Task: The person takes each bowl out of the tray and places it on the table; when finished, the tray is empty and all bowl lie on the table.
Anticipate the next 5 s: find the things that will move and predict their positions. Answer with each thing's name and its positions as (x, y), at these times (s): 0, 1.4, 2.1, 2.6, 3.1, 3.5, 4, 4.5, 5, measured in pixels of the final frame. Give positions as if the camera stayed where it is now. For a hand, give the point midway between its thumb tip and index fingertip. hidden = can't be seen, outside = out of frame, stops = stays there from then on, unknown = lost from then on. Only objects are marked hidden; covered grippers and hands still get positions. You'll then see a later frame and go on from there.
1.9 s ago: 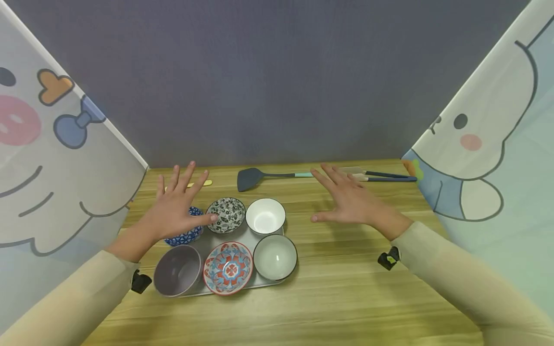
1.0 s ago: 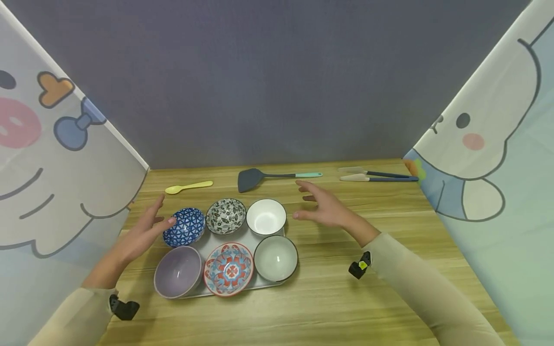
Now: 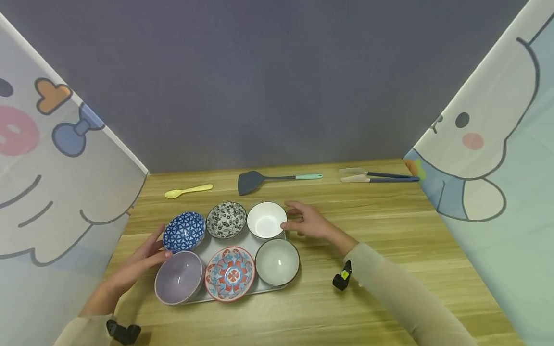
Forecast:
white bowl with dark rim: (267, 220) (267, 221) (267, 220) (266, 215) (274, 209) (283, 207) (293, 206) (304, 208) (305, 210)
black and white floral bowl: (227, 220) (227, 220) (228, 219) (227, 220) (227, 220) (227, 220) (231, 219) (238, 219) (240, 219)
blue patterned bowl: (184, 233) (185, 232) (185, 231) (185, 231) (185, 231) (187, 232) (192, 231) (198, 232) (200, 231)
right hand: (282, 216) (280, 218) (281, 216) (284, 211) (293, 206) (304, 203) (315, 203) (326, 206) (326, 207)

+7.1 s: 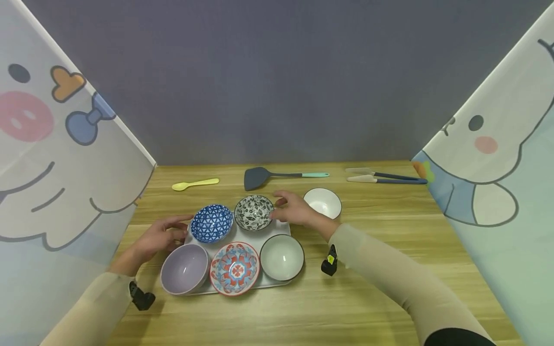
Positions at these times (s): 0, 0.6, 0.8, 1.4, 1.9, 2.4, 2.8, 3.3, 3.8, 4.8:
black and white floral bowl: (255, 212) (255, 214) (257, 213) (266, 206) (295, 185) (337, 184) (362, 189) (370, 201) (365, 206) (365, 207)
right hand: (269, 206) (267, 211) (270, 212) (281, 201) (313, 180) (358, 181) (386, 190) (392, 203) (386, 209) (389, 210)

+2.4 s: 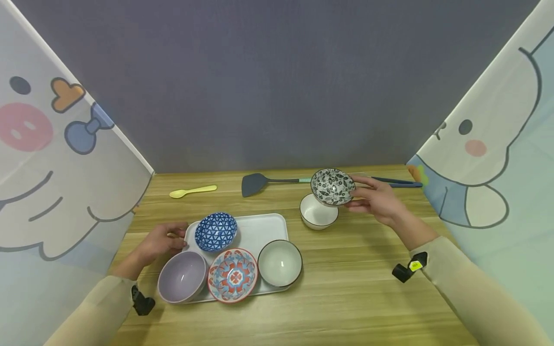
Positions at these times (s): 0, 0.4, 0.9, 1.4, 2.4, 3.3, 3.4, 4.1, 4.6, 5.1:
black and white floral bowl: (332, 187) (358, 193) (365, 204) (360, 209) stops
right hand: (354, 184) (381, 193) (387, 206) (382, 212) (385, 213) (295, 204) (283, 205) (237, 221) (230, 227) (228, 230)

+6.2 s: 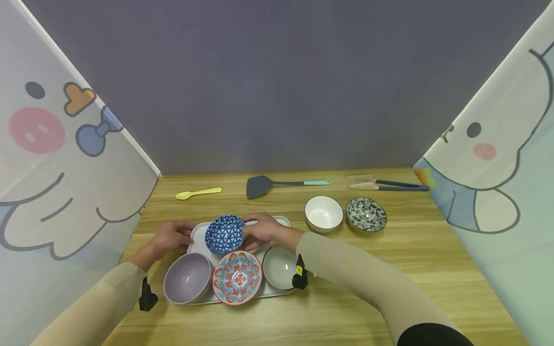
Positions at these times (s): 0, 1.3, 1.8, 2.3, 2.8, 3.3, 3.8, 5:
blue patterned bowl: (225, 235) (267, 205) (302, 197) (349, 192) (392, 191) (412, 203) (411, 212) (410, 214)
right hand: (237, 233) (283, 201) (322, 195) (373, 191) (419, 194) (438, 211) (436, 220) (434, 222)

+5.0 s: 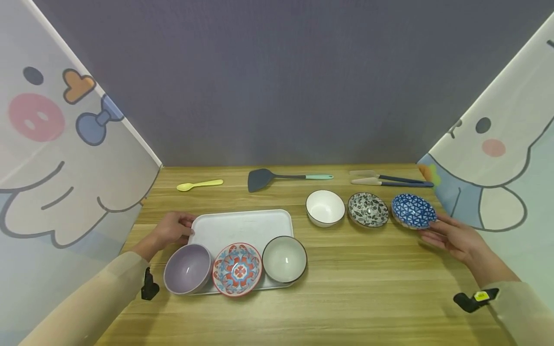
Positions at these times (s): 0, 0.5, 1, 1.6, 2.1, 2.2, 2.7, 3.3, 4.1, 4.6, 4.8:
right hand: (438, 220) (442, 223) (439, 206) (375, 204) (327, 228) (320, 233) (305, 249) (298, 258) (298, 257) (301, 253) (303, 252)

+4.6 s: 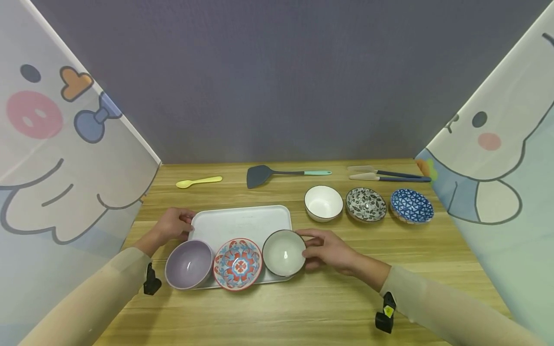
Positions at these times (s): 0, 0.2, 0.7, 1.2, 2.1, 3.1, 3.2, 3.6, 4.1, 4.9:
pale gray bowl with dark rim: (284, 253) (286, 252) (304, 246) (322, 247) stops
right hand: (299, 248) (301, 247) (322, 242) (340, 244) (345, 244) (339, 228) (327, 226) (290, 229) (261, 248) (248, 263)

